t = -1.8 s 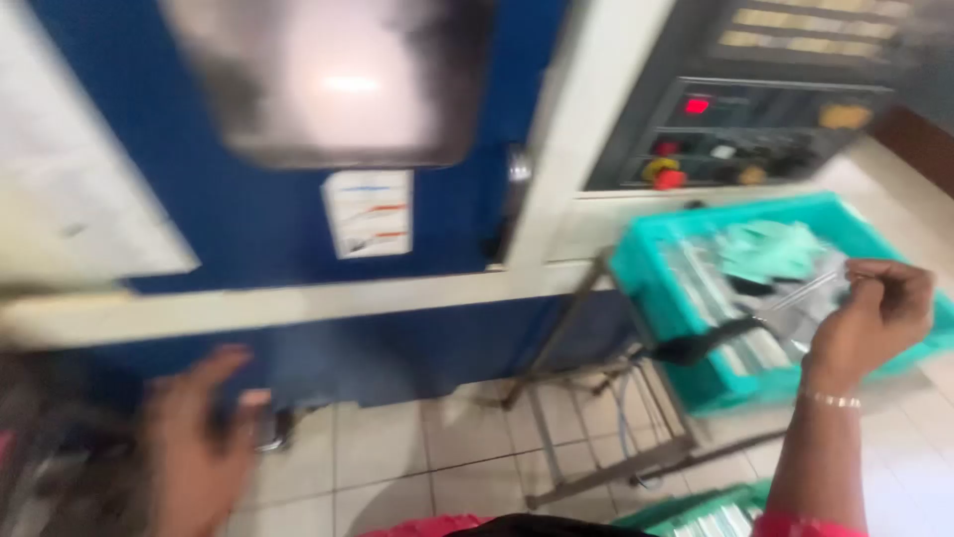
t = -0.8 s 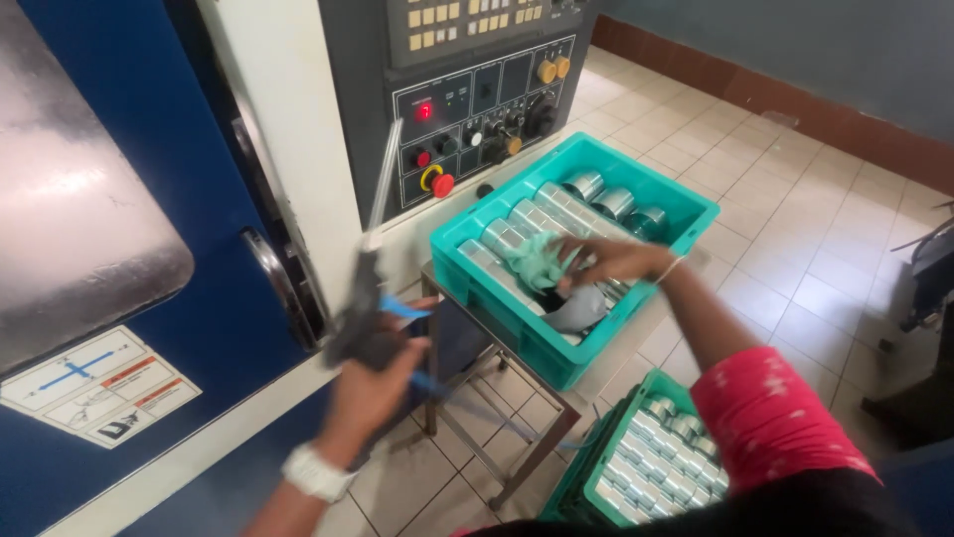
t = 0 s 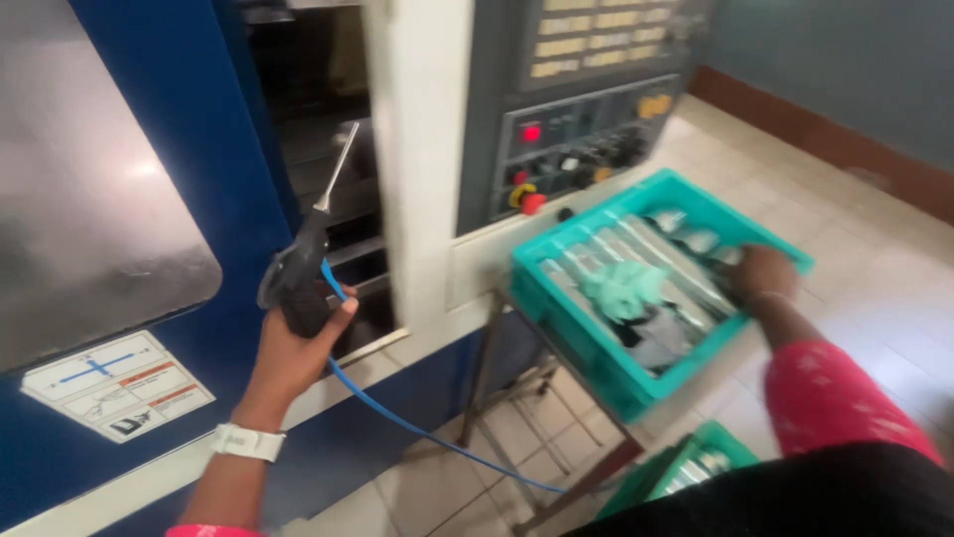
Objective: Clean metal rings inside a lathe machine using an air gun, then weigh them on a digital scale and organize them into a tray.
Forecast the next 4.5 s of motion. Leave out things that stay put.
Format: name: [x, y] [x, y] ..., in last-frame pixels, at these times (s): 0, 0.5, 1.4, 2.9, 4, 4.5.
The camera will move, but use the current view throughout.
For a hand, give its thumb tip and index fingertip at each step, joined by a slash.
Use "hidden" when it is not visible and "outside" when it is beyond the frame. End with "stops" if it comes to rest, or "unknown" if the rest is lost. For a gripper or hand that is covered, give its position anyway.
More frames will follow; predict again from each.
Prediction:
black air gun with blue hose: [304, 268] outside outside [14, 303] [68, 278] [37, 284]
blue sliding lathe door with window: [119, 239] outside outside outside stops
shiny metal ring: [727, 261] [502, 264] [172, 234] [9, 171] [121, 234] [43, 230]
shiny metal ring: hidden hidden outside [0, 211] [127, 248] [75, 235]
left hand: [354, 305]/[349, 295] [46, 412]/outside outside [61, 313]/[19, 328] [69, 309]/[53, 298] [43, 317]/[15, 314]
right hand: [720, 266]/[740, 256] [525, 274]/[528, 283] [167, 214]/[168, 209] outside [124, 213]/[125, 242] [54, 214]/[68, 238]

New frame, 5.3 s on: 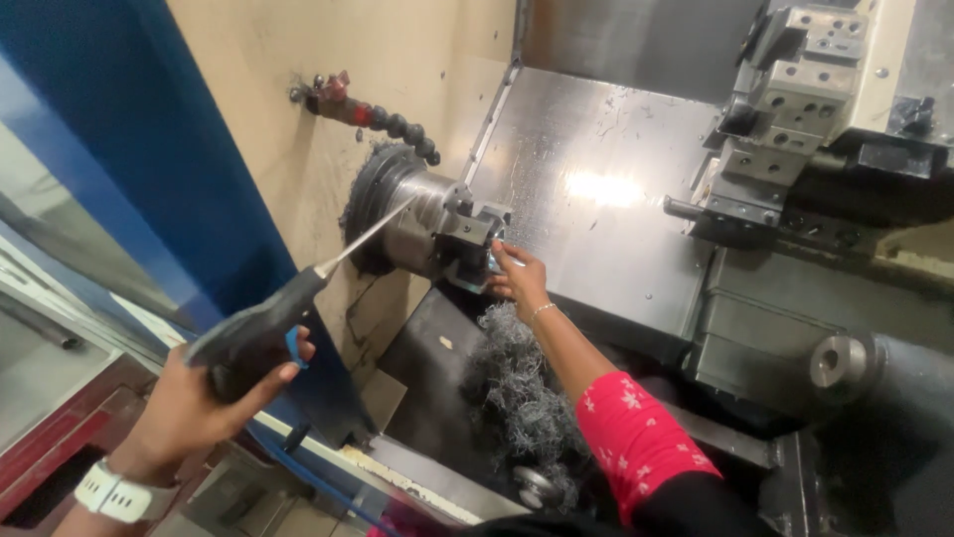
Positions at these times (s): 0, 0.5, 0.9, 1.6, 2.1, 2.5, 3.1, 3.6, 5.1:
black air gun with blue hose: [265, 328] [275, 334] [316, 335] [363, 468] outside outside outside outside outside
blue sliding lathe door with window: [119, 239] [119, 239] [126, 224] [281, 219] [427, 281] [571, 314] stops
shiny metal ring: hidden hidden hidden [549, 428] outside outside outside outside outside
left hand: [293, 380]/[296, 328] [303, 379]/[305, 332] [334, 384]/[340, 343] [376, 514]/[386, 481] outside outside outside outside outside
right hand: [497, 242]/[499, 244] [495, 244]/[498, 249] [500, 239]/[507, 239] [560, 423]/[561, 432] outside outside outside outside outside

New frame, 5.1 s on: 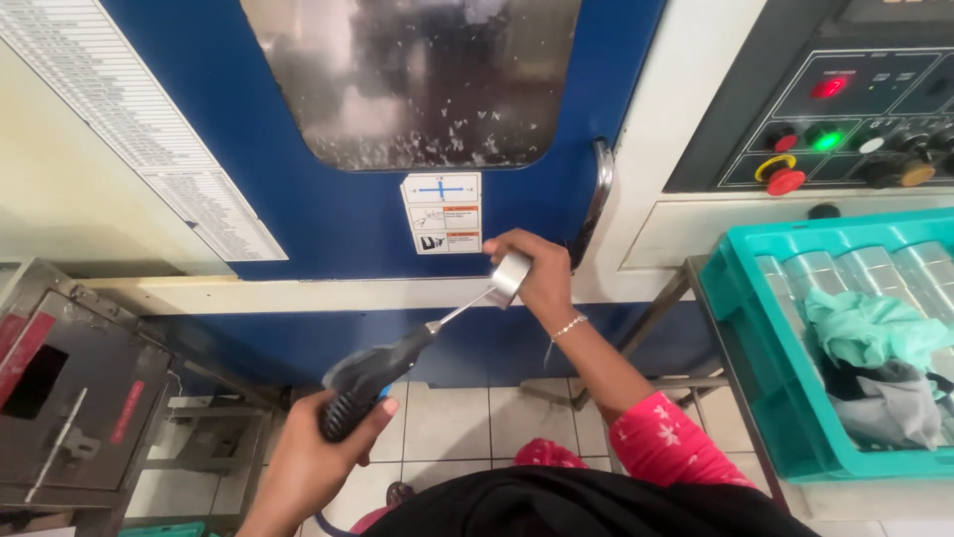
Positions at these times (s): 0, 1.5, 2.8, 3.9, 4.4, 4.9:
black air gun with blue hose: [376, 373] [399, 320] [500, 352] hidden hidden hidden
shiny metal ring: [508, 277] [545, 279] [666, 398] [139, 486] outside outside
left hand: [397, 404]/[369, 424] [408, 349]/[382, 364] [525, 384]/[500, 374] [108, 504]/[65, 444] outside outside
right hand: [501, 252]/[495, 247] [519, 245]/[541, 260] [680, 380]/[651, 364] [140, 433]/[130, 438] outside outside

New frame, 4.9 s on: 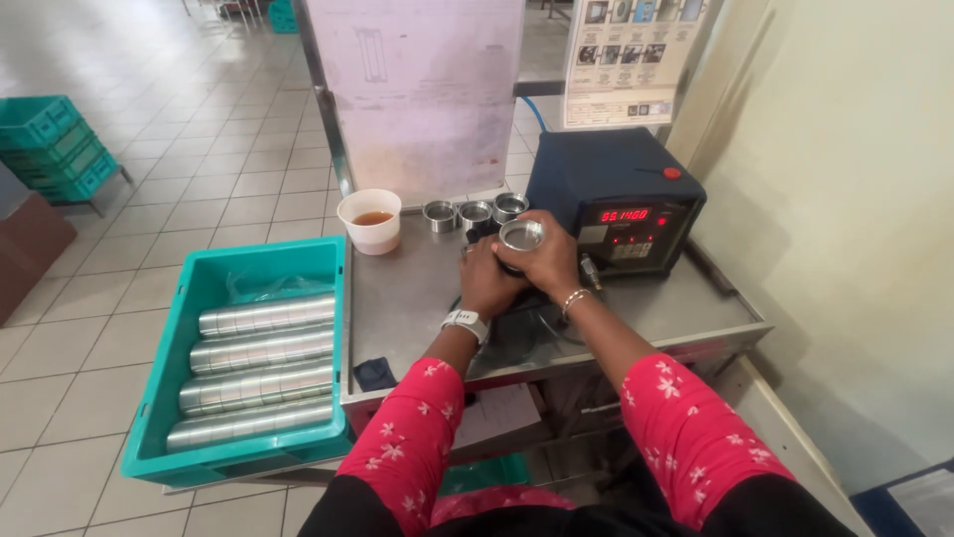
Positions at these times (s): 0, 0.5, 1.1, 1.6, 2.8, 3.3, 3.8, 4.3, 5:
shiny metal ring: [520, 239] [509, 247] [512, 245] [510, 244] [440, 223] hidden hidden hidden hidden
left hand: [534, 274]/[506, 241] [531, 280]/[494, 238] [534, 278]/[495, 236] [531, 277]/[495, 236] [456, 246]/[432, 206] unknown
right hand: [495, 246]/[524, 219] [533, 231]/[534, 233] [534, 228]/[537, 237] [533, 227]/[530, 226] [779, 519]/[748, 519] outside unknown

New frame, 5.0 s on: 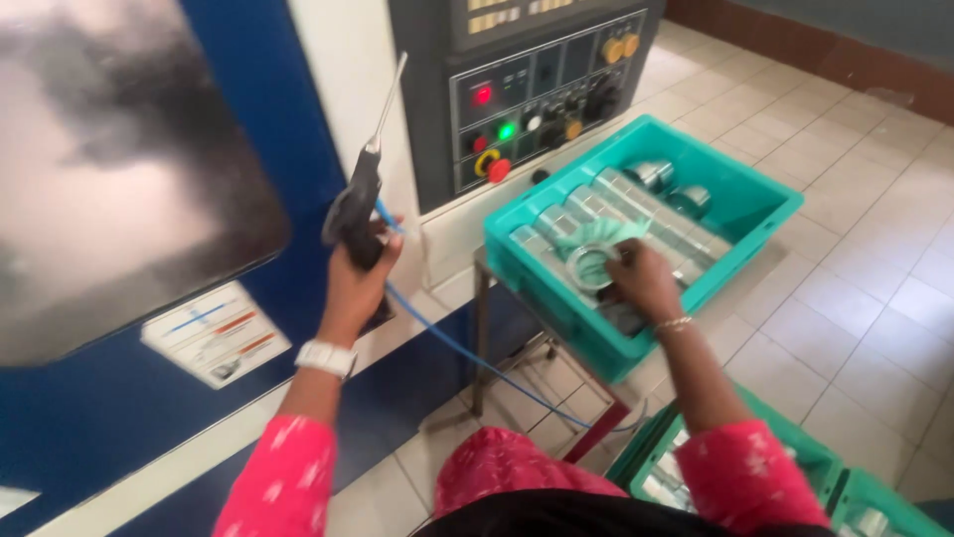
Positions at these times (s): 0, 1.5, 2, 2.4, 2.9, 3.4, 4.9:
black air gun with blue hose: [358, 206] outside outside outside outside outside outside
blue sliding lathe door with window: [149, 209] outside outside stops
shiny metal ring: hidden outside outside outside outside outside [177, 288]
shiny metal ring: [592, 267] [563, 232] [275, 206] [129, 217] outside [0, 205] [182, 277]
left hand: [402, 239]/[392, 220] outside outside [21, 349]/outside outside outside [19, 307]/[4, 299]
right hand: [610, 263]/[621, 249] [564, 261]/[561, 253] [257, 218]/[266, 190] [98, 209]/[112, 214] outside outside [168, 260]/[179, 283]

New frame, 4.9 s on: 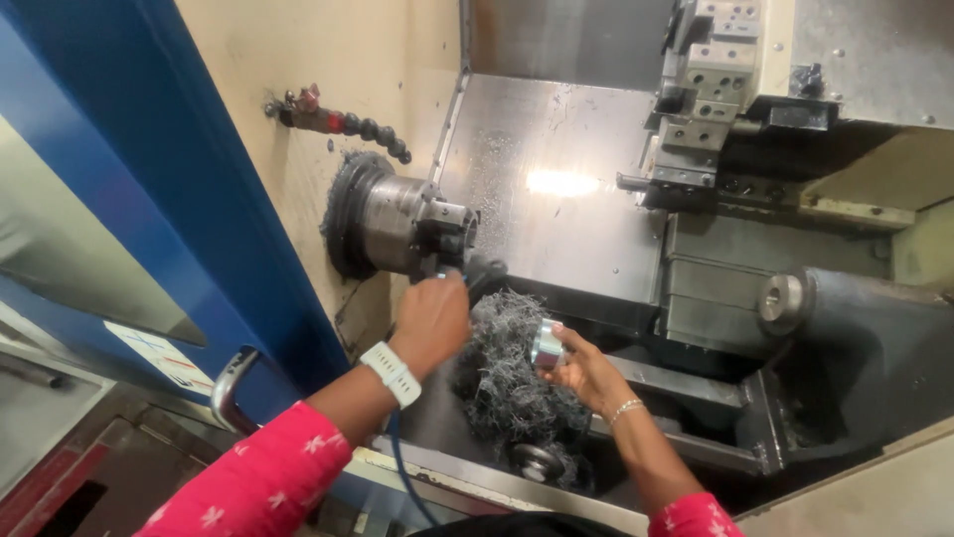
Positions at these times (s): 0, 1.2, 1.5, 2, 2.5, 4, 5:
black air gun with blue hose: [465, 277] [321, 341] [299, 317] [288, 328] [292, 330] [583, 500] outside
blue sliding lathe door with window: [127, 239] [127, 239] [127, 239] [127, 239] [127, 239] [431, 340] [567, 446]
shiny metal ring: [546, 355] [479, 248] hidden hidden hidden outside outside
shiny metal ring: [549, 336] [474, 233] [469, 240] [473, 241] [474, 240] hidden hidden
left hand: [455, 302]/[453, 290] [324, 384]/[328, 331] [320, 357]/[324, 321] [316, 364]/[319, 327] [318, 365]/[324, 326] outside/[599, 517] outside
right hand: [558, 327]/[541, 336] [477, 227]/[478, 232] [471, 227]/[472, 229] [474, 231]/[479, 234] [477, 227]/[475, 237] outside outside

